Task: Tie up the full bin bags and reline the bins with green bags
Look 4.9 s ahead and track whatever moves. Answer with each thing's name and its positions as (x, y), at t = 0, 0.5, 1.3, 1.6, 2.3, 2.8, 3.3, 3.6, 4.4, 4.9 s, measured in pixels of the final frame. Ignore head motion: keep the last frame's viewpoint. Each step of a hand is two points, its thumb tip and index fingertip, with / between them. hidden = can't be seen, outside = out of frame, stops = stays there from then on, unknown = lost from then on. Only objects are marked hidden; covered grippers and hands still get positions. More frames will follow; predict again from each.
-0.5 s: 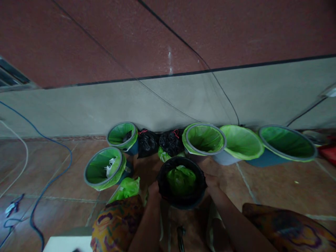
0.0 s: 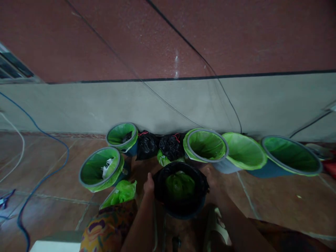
black bin bag with red drawstring: hidden (180, 186) (178, 187) (178, 189) (179, 189) (179, 189) (183, 192) (185, 192) (187, 194) (187, 191)

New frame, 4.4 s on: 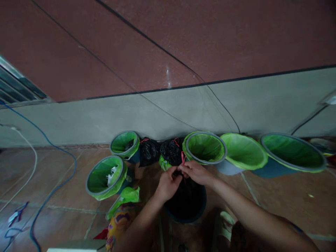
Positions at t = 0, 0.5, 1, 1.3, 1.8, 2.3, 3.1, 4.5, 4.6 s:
black bin bag with red drawstring: (186, 196) (186, 193) (180, 192) (182, 187) (180, 198) (186, 197) stops
left hand: (179, 175)/(180, 169) (174, 170)/(178, 176) (169, 167)/(173, 171) (175, 169)/(179, 171) (177, 170)/(180, 170) (185, 188)/(185, 194) (179, 175)/(182, 184) (173, 176)/(178, 176) (172, 175)/(178, 176)
right hand: (179, 166)/(181, 175) (190, 169)/(187, 165) unknown

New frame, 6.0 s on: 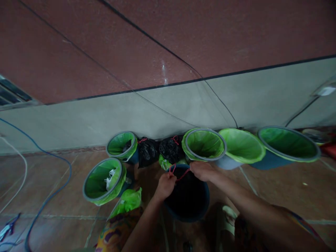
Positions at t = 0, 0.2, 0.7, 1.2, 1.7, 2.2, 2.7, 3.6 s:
left hand: (174, 178)/(177, 182) (177, 174)/(179, 177) (186, 182)/(188, 183) (181, 176)/(183, 179) (183, 180)/(182, 180) (182, 181)/(180, 178) (177, 180)/(182, 178) (176, 184)/(178, 180)

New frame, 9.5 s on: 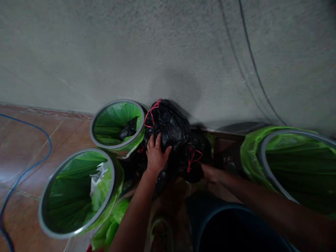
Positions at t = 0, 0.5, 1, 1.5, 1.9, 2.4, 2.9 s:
dark bin with green liner: (294, 172) (294, 172) (295, 171) (281, 165) (275, 162) (260, 155) (258, 162)
grey bin rim ring: (304, 174) (304, 174) (299, 170) (276, 162) (267, 158) (253, 152) (250, 159)
left hand: (170, 147)/(160, 134) (169, 146)/(156, 133) (280, 160)/(247, 147) (257, 152)/(244, 151) (251, 154)/(239, 151) (233, 148)/(227, 145) (229, 162)/(223, 159)

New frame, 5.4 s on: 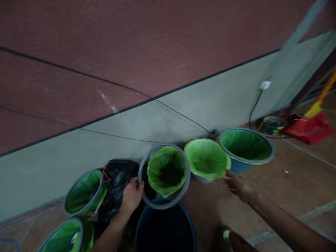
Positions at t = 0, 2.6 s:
grey bin rim ring: (164, 176) (148, 195)
right hand: (224, 169)/(221, 175) outside

